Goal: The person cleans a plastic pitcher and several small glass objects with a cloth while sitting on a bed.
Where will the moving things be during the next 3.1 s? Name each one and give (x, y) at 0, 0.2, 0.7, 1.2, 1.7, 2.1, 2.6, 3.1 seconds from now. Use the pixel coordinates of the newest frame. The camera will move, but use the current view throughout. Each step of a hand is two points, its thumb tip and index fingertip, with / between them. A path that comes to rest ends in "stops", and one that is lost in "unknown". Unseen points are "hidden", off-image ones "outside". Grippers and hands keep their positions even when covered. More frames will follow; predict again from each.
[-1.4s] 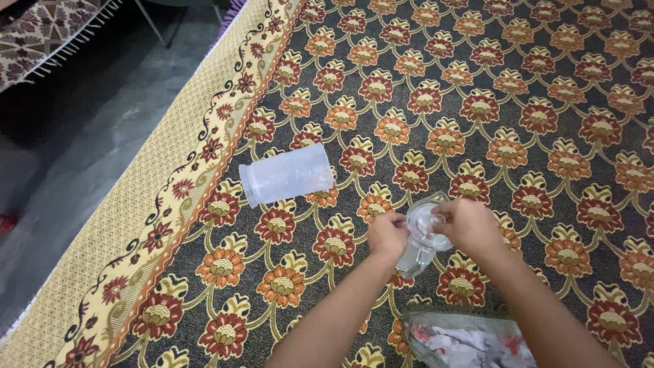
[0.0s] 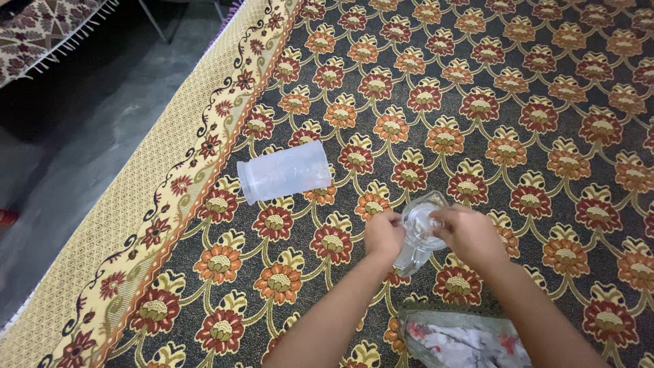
clear plastic pitcher with handle: (417, 237) (416, 236) (416, 236) (418, 236) (421, 230) (423, 233) (421, 235) (425, 190)
round clear pitcher lid: (426, 225) (425, 224) (425, 223) (427, 223) (431, 219) (433, 221) (428, 219) (441, 152)
left hand: (399, 228)/(401, 219) (398, 228)/(402, 219) (400, 228)/(402, 218) (402, 230)/(402, 219) (405, 230)/(403, 232) (405, 242)/(409, 226) (399, 238)/(400, 225) (388, 214)/(371, 210)
right hand: (434, 233)/(434, 218) (431, 228)/(427, 214) (433, 224)/(428, 209) (430, 226)/(426, 209) (443, 233)/(461, 232) (428, 250)/(416, 251) (426, 247)/(415, 249) (445, 199)/(440, 215)

